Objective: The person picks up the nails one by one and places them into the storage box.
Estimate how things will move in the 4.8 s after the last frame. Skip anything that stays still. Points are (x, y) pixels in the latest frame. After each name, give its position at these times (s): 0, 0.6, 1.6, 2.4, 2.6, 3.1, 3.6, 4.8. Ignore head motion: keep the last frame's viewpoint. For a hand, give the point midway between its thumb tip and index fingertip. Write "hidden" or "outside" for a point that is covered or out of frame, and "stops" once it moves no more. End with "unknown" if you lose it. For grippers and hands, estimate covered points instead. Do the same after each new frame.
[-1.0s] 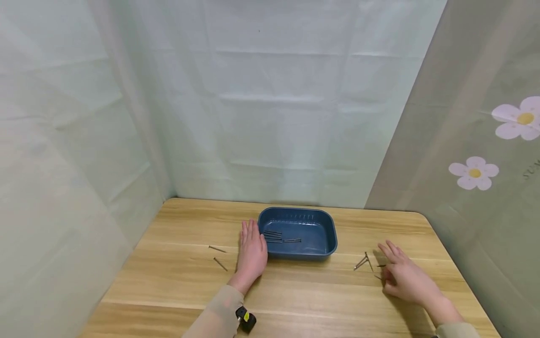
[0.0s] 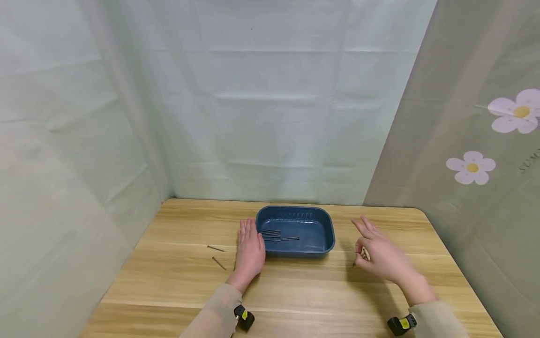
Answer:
dark metal nail: (360, 261) (346, 251) (328, 244) (305, 240) (299, 240) (293, 238) (289, 237) hidden
right hand: (353, 257) (340, 250) (328, 246) (307, 242) (302, 240) (295, 237) (290, 234) (285, 230)

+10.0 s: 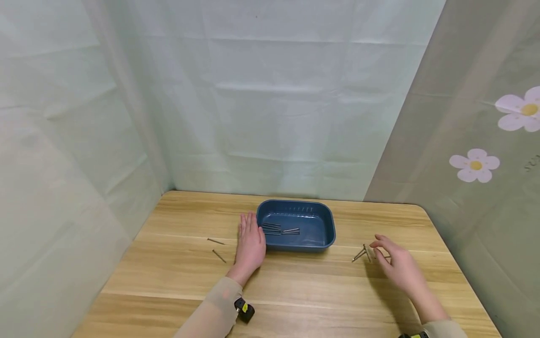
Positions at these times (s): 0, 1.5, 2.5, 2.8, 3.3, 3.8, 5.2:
dark metal nail: (387, 257) (381, 257) (380, 256) (380, 256) (373, 248) (339, 225) (290, 230)
right hand: (365, 250) (378, 260) (378, 260) (379, 260) (371, 254) (335, 231) (287, 229)

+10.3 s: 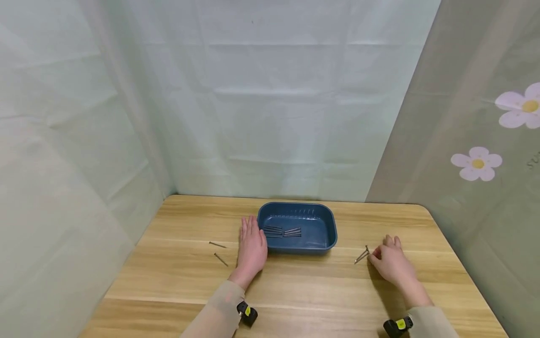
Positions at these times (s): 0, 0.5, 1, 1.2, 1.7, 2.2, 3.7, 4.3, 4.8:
dark metal nail: (369, 251) (370, 251) (371, 251) (371, 252) (373, 252) (372, 247) (352, 235) (339, 232) (319, 229)
right hand: (365, 259) (367, 261) (366, 262) (366, 263) (368, 264) (369, 260) (352, 243) (336, 236) (319, 235)

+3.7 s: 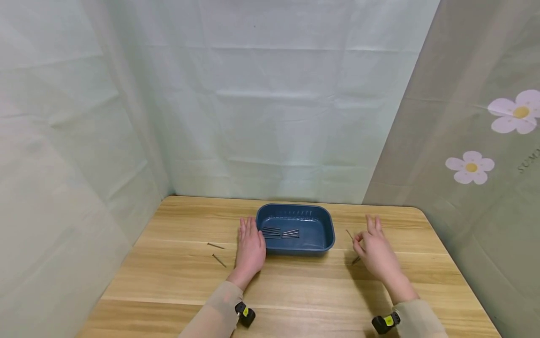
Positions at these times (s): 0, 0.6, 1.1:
dark metal nail: (350, 236) (337, 233) (318, 230)
right hand: (349, 244) (334, 237) (317, 236)

